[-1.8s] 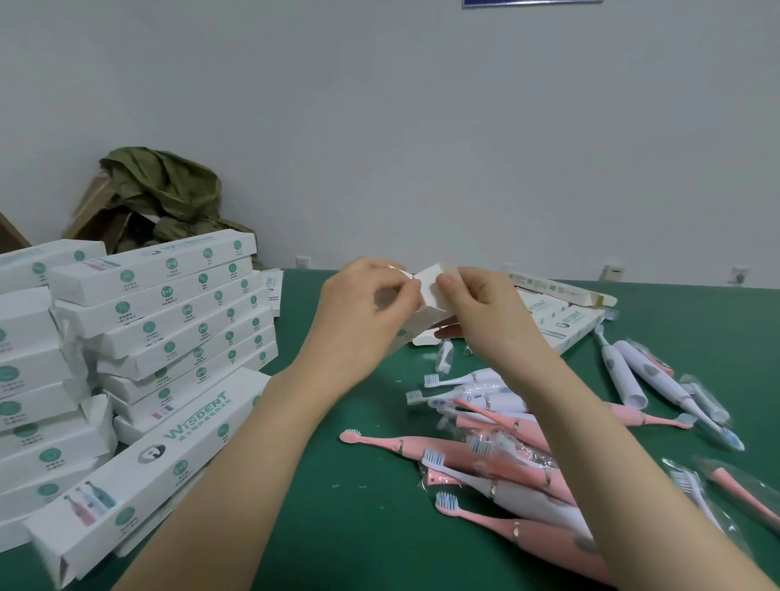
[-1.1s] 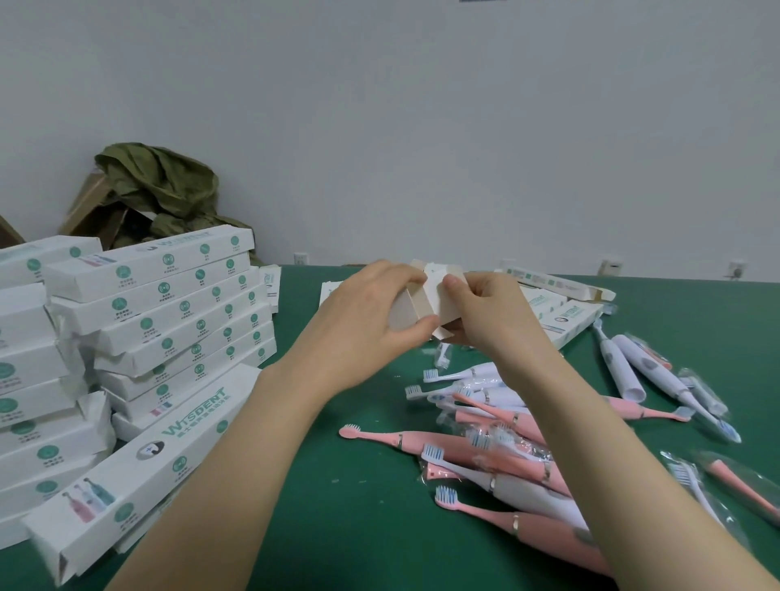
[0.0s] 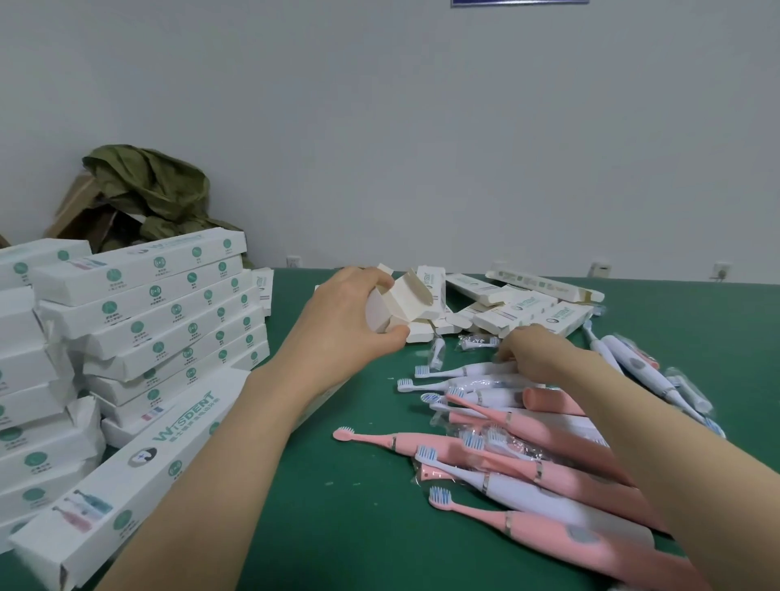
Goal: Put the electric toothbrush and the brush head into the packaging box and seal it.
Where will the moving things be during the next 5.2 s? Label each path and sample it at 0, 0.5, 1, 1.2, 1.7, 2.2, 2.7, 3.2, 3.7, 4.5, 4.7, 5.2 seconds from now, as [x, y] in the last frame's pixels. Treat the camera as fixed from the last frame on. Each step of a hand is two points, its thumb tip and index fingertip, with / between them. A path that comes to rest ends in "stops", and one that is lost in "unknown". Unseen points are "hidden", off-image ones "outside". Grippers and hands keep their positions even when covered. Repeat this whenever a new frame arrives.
white Wisdent toothbrush box: [366, 335] [333, 305] [274, 331] [275, 334] [365, 297] [331, 334] [359, 316] [381, 316] [384, 321] [359, 347] [358, 347] [355, 340]
white electric toothbrush: [487, 369] [492, 304] [492, 219] [488, 218] [401, 264] hidden hidden hidden hidden hidden hidden hidden
wrapped white brush head: [479, 342] [479, 342] [479, 342] [479, 342] [472, 341] [466, 339] [454, 289] [409, 291] [421, 295] [400, 291] [393, 292] hidden
left hand: [406, 320]/[397, 278] [387, 288]/[390, 246] [362, 300]/[364, 262] [364, 304]/[367, 264] [398, 290]/[387, 242] [372, 285]/[356, 240] [390, 306]/[380, 261] [413, 325]/[402, 271] [417, 327]/[408, 271] [417, 322]/[402, 261] [419, 317]/[402, 258] [413, 318]/[393, 253]
right hand: [520, 355]/[497, 352] [510, 302]/[514, 298] [527, 206]/[556, 198] [522, 205]/[552, 192] [423, 245]/[413, 226] [474, 342]/[467, 335] [452, 255]/[437, 262] [425, 296]/[416, 295] [403, 301]/[397, 271] [399, 278]/[403, 261] [390, 280]/[387, 288] [455, 349]/[423, 342]

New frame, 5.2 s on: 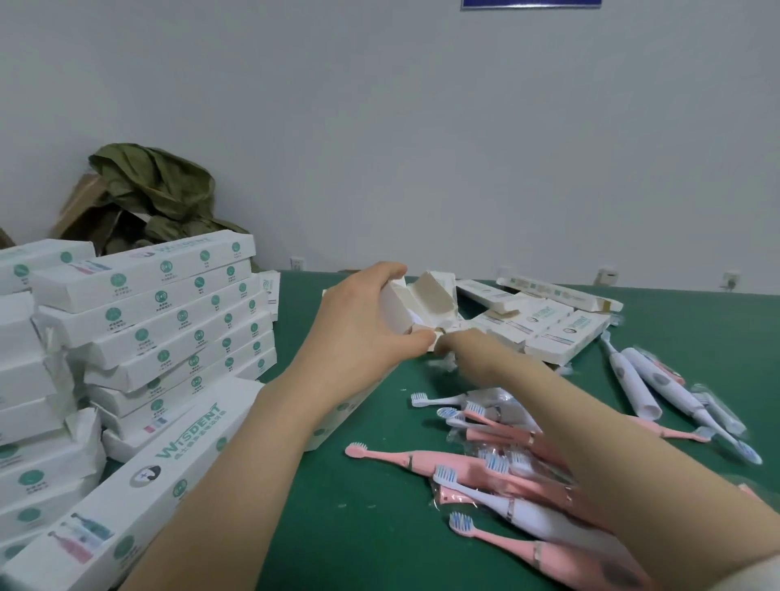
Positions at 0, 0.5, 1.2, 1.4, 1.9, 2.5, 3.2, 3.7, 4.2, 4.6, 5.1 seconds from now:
white Wisdent toothbrush box: [372, 353] [379, 350] [372, 360] [377, 352] [379, 354] [404, 321] [366, 342] [360, 328] [344, 331] [256, 341] [106, 481]
wrapped white brush head: [447, 358] [480, 211] [423, 288] [436, 291] hidden hidden hidden hidden hidden hidden hidden
left hand: [434, 331]/[412, 261] [437, 334]/[417, 265] [436, 334]/[414, 268] [435, 334]/[413, 267] [435, 336]/[415, 267] [444, 310]/[413, 258] [426, 341]/[404, 313] [435, 326]/[419, 276] [429, 303]/[419, 248] [377, 292]/[356, 249] [246, 410]/[216, 381]
right hand: [470, 360]/[436, 352] [503, 207]/[498, 207] [414, 288]/[419, 271] [419, 279]/[427, 271] [427, 311]/[396, 315] [445, 276]/[429, 305] [427, 285]/[416, 256] [452, 267]/[434, 247] [437, 279]/[439, 238] [462, 251]/[434, 238] [402, 403]/[414, 406]

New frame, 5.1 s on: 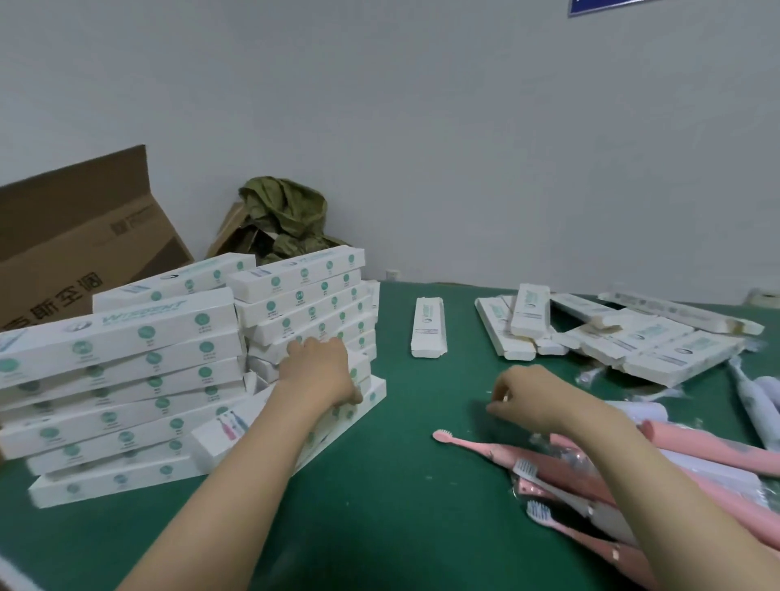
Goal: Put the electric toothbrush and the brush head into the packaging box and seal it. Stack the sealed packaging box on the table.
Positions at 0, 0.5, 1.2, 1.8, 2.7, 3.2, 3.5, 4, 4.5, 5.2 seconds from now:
white Wisdent toothbrush box: [429, 327] [441, 313] [493, 282] [524, 267] [521, 284] [510, 286] [503, 287] [499, 283] [504, 292] [506, 276]
left hand: [356, 390]/[334, 364] [451, 340]/[419, 320] [484, 302]/[467, 252] [548, 295]/[529, 229] [569, 320]/[524, 250] [545, 310]/[511, 266] [537, 302]/[508, 265] [514, 287]/[521, 271] [537, 317]/[520, 267] [513, 285]/[481, 231]
right hand: [488, 402]/[500, 407] [557, 397]/[558, 394] [504, 341]/[519, 275] [489, 320]/[484, 265] [539, 265]/[519, 241] [528, 282]/[508, 249] [516, 282]/[502, 251] [519, 270]/[501, 247] [528, 277]/[512, 253] [552, 254]/[531, 243]

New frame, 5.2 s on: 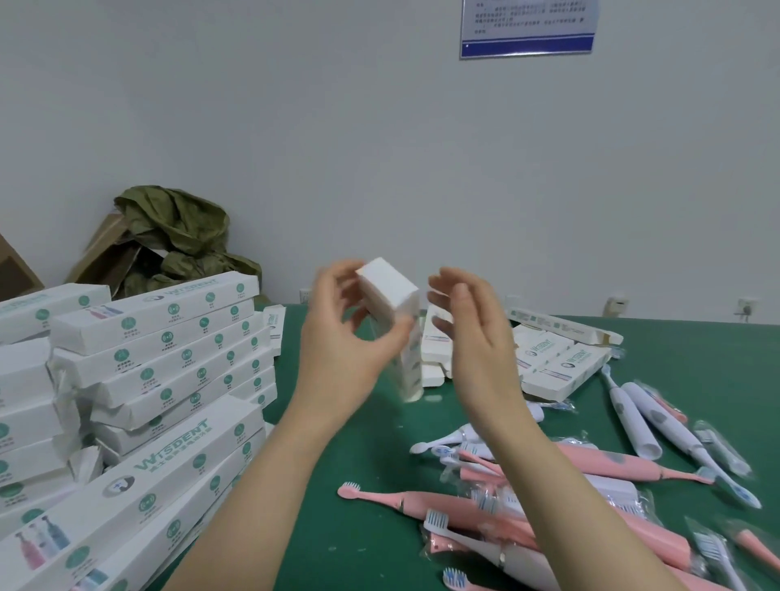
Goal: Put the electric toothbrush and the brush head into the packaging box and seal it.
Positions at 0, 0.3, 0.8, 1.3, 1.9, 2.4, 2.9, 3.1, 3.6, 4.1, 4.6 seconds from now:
white Wisdent toothbrush box: [396, 323] [396, 308] [426, 342] [412, 367] [414, 374] [416, 352] [397, 371] [384, 365] [379, 370] [362, 373] [349, 368]
white electric toothbrush: [475, 430] [475, 430] [475, 430] [475, 430] [475, 430] [475, 430] [475, 430] [475, 430] [484, 423] [519, 278] [464, 311]
left hand: [413, 319]/[377, 262] [355, 311]/[326, 250] [451, 375]/[427, 306] [435, 379]/[421, 316] [410, 329]/[432, 324] [439, 346]/[443, 325] [441, 358]/[434, 309] [421, 348]/[415, 301] [419, 356]/[413, 310] [403, 341]/[389, 298] [400, 353]/[394, 307]
right hand: [450, 285]/[430, 273] [457, 316]/[446, 331] [419, 321]/[453, 297] [440, 290]/[430, 313] [451, 316]/[438, 321] [450, 326]/[438, 329] [444, 311]/[427, 328] [469, 341]/[454, 342] [519, 413]/[511, 411] [572, 260]/[575, 260] [492, 285]/[513, 251]

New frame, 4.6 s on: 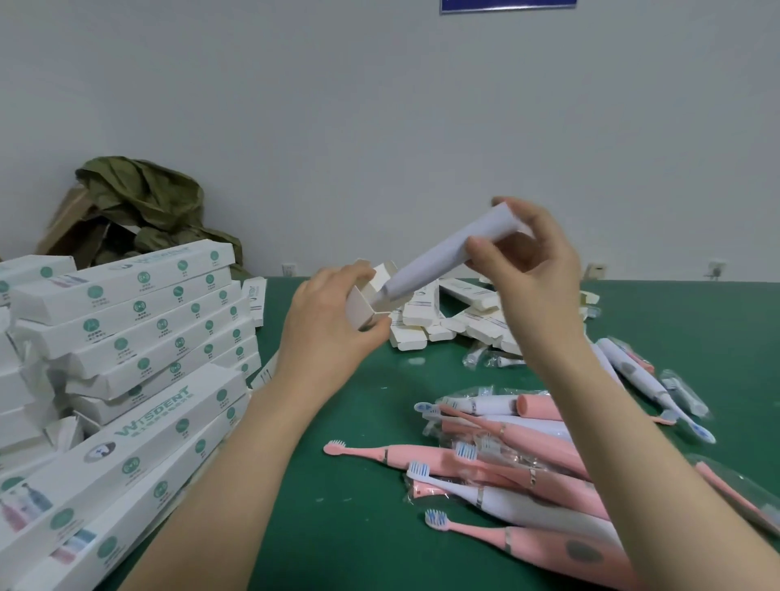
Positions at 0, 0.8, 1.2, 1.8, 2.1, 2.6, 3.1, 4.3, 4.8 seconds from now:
white Wisdent toothbrush box: [329, 331] [350, 331] [344, 340] [351, 341] [359, 348] [367, 353] [368, 347] [357, 337] [360, 338]
white electric toothbrush: [436, 261] [374, 311] hidden hidden hidden hidden hidden hidden hidden
wrapped white brush head: [475, 355] [478, 361] [446, 243] [413, 295] [417, 313] [417, 311] [416, 310] hidden hidden
wrapped white brush head: [508, 361] [508, 361] [508, 361] [508, 361] [508, 361] hidden hidden [481, 337] [408, 311]
left hand: [380, 315]/[373, 270] [381, 322]/[376, 277] [390, 329]/[386, 281] [400, 338]/[399, 293] [417, 355]/[412, 301] [427, 368]/[424, 311] [419, 353]/[411, 295] [403, 339]/[390, 281] [409, 346]/[398, 286]
right hand: [468, 242]/[488, 206] [480, 357]/[471, 356] [455, 236]/[457, 231] [401, 298]/[418, 286] [417, 314]/[421, 318] [421, 323]/[415, 330] [435, 299]/[434, 281] [464, 328]/[463, 333] [430, 311]/[418, 312]

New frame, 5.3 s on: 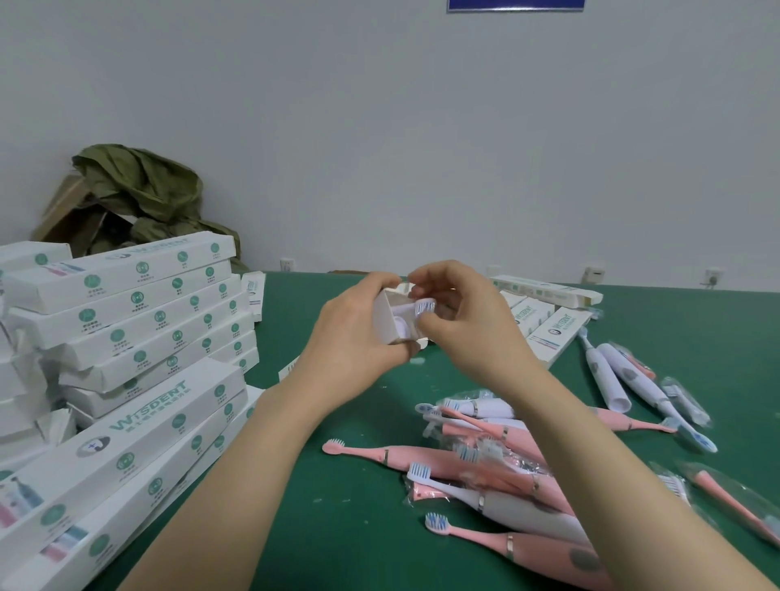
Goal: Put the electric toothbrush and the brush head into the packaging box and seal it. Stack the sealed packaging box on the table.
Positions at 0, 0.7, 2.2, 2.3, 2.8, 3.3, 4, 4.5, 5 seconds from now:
white Wisdent toothbrush box: [363, 335] [369, 329] [370, 340] [368, 341] [244, 346] [91, 434] [103, 425] stops
white Wisdent toothbrush box: [422, 293] [422, 293] [422, 293] [422, 293] [422, 293] [422, 293] [424, 291] [421, 276] [372, 308]
left hand: [417, 343]/[404, 279] [417, 338]/[407, 277] [421, 343]/[407, 285] [422, 339]/[406, 283] [321, 319]/[298, 275] [181, 384]/[160, 366] [431, 310]/[396, 290] [413, 300]/[398, 274] [392, 317]/[388, 251]
right hand: [427, 314]/[407, 279] [416, 296]/[411, 277] [418, 297]/[424, 263] [415, 304]/[427, 267] [451, 283]/[437, 283] [405, 390]/[411, 395] [471, 380]/[475, 390] [468, 357]/[466, 347] [365, 348]/[372, 292]

